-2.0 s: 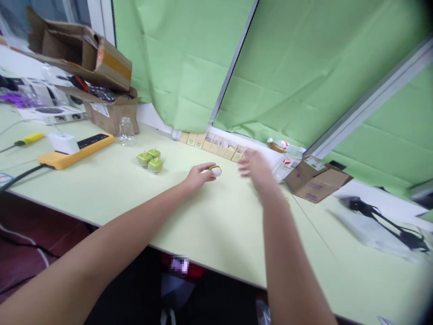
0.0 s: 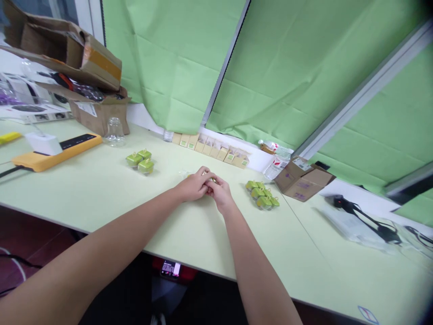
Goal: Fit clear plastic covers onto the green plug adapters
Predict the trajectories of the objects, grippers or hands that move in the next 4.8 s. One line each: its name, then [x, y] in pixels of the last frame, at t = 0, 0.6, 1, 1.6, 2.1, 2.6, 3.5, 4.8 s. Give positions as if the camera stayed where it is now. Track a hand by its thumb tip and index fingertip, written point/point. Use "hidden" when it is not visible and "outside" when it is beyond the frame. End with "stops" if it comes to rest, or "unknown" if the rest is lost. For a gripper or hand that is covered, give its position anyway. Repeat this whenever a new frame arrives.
green plug adapter: hidden hidden hidden hidden hidden [211, 181] [214, 178] [206, 173]
left hand: [206, 186]/[218, 179] [207, 191]/[217, 187] [207, 192]/[217, 188] [206, 191]/[217, 186] [208, 189]/[218, 185] [207, 188]/[217, 180] [210, 186]/[222, 175] [211, 180]/[212, 167]
right hand: [206, 181]/[206, 178] [208, 185]/[207, 186] [207, 186]/[205, 186] [207, 184]/[205, 184] [209, 183]/[206, 183] [205, 180]/[204, 180] [208, 179]/[210, 175] [215, 182]/[220, 184]

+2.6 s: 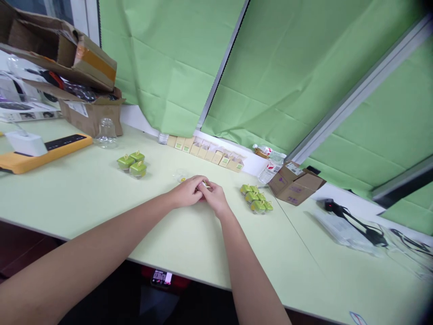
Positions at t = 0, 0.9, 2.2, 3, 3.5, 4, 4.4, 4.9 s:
green plug adapter: [204, 185] [207, 182] [200, 176] [207, 182] [205, 186] [203, 190] [203, 185] [202, 180]
left hand: [200, 191]/[210, 183] [204, 190]/[215, 179] [204, 184]/[206, 171] [202, 189]/[208, 180] [200, 188]/[203, 193] [204, 196]/[214, 181] [204, 191]/[214, 180] [204, 188]/[208, 175]
right hand: [198, 183]/[198, 184] [201, 182]/[204, 179] [209, 185]/[213, 188] [207, 181]/[207, 180] [205, 186]/[205, 186] [208, 188]/[204, 190] [209, 181]/[207, 183] [221, 177]/[219, 179]

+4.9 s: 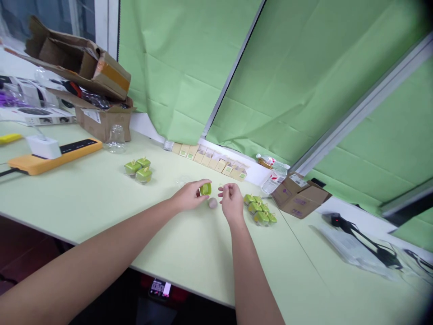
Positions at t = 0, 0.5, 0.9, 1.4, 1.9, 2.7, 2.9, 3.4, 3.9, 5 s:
green plug adapter: [205, 189] [204, 190] [204, 193] [202, 198] [200, 199] [206, 193] [206, 194] [204, 191] [210, 190] [212, 199]
left hand: [207, 197]/[211, 184] [206, 198]/[210, 185] [206, 200]/[210, 188] [203, 205]/[206, 192] [203, 206]/[205, 189] [204, 197]/[214, 191] [204, 198]/[215, 192] [204, 194]/[213, 187] [208, 195]/[217, 184] [213, 207]/[221, 199]
right hand: [225, 187]/[222, 188] [228, 200]/[225, 196] [228, 204]/[225, 201] [223, 209]/[223, 209] [225, 208]/[224, 207] [211, 194]/[206, 197] [210, 195]/[206, 197] [210, 190]/[205, 189] [210, 188]/[209, 184] [211, 201]/[209, 197]

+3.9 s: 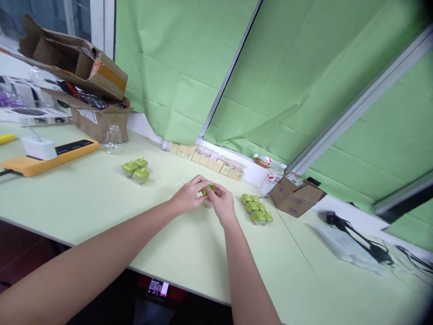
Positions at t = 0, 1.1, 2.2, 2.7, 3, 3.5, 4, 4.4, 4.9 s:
green plug adapter: [208, 190] [210, 198] [209, 188] [206, 185] [203, 182] [200, 189] stops
small white dome cap: [208, 204] [208, 204] [208, 204] [208, 204] [211, 201] [219, 187] [209, 190] [204, 191] [204, 192]
left hand: [206, 195]/[215, 184] [211, 207]/[219, 199] [213, 196]/[213, 182] [211, 195]/[211, 181] [208, 191]/[209, 177] [203, 196]/[205, 184] [199, 195]/[207, 185] stops
right hand: [207, 188]/[207, 184] [209, 201]/[207, 196] [212, 189]/[214, 189] [216, 187]/[217, 188] [206, 203]/[210, 203] [218, 186]/[221, 183] [206, 191]/[210, 186] [202, 193]/[204, 188] [202, 195]/[205, 187]

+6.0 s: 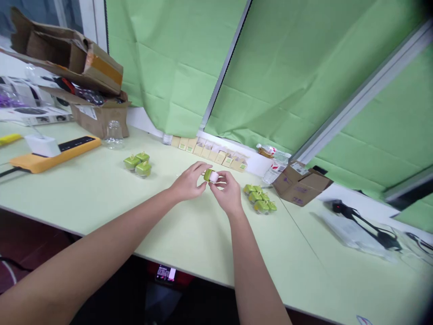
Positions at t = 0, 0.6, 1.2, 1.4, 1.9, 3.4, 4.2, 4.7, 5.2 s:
green plug adapter: [208, 175] [203, 179] [200, 182] [200, 182] [198, 173] [197, 174] [201, 177] stops
small white dome cap: [214, 177] [207, 176] [205, 178] [204, 178] [200, 175] [199, 173] [201, 179] stops
left hand: [204, 182]/[212, 167] [208, 167]/[209, 175] [207, 169]/[205, 179] [206, 169]/[206, 179] [199, 160]/[207, 170] [202, 161]/[207, 168] [202, 164]/[205, 172] stops
right hand: [212, 183]/[216, 175] [206, 184]/[211, 174] [201, 184]/[207, 177] [201, 184]/[205, 176] [201, 182]/[203, 171] [202, 180]/[202, 171] [205, 180]/[209, 173] [204, 179]/[213, 168] [205, 182]/[211, 176]

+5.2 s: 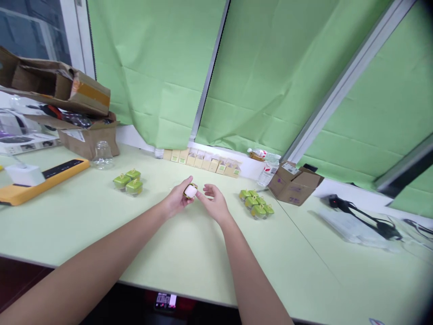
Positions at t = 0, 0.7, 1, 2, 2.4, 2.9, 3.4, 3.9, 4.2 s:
green plug adapter: [191, 190] [193, 187] [194, 190] [202, 193] [205, 192] [207, 191] [193, 202] [224, 216] [273, 227]
small white dome cap: [190, 191] [190, 191] [192, 193] [198, 196] [202, 194] [203, 195] hidden hidden hidden
clear plastic cover: hidden hidden hidden hidden hidden [181, 188] [191, 206] [223, 221] [272, 232]
left hand: [193, 177]/[196, 187] [192, 176]/[195, 186] [196, 180]/[196, 189] [198, 193]/[197, 182] [197, 189]/[196, 188] [187, 198]/[184, 182] [196, 215]/[202, 198] [195, 197]/[194, 189] [196, 200]/[196, 193]
right hand: [196, 194]/[203, 187] [193, 195]/[202, 183] [198, 193]/[201, 187] [204, 187]/[205, 191] [210, 185]/[210, 190] [211, 186]/[210, 189] [196, 197]/[193, 198] [227, 209]/[228, 213] [275, 219]/[277, 224]

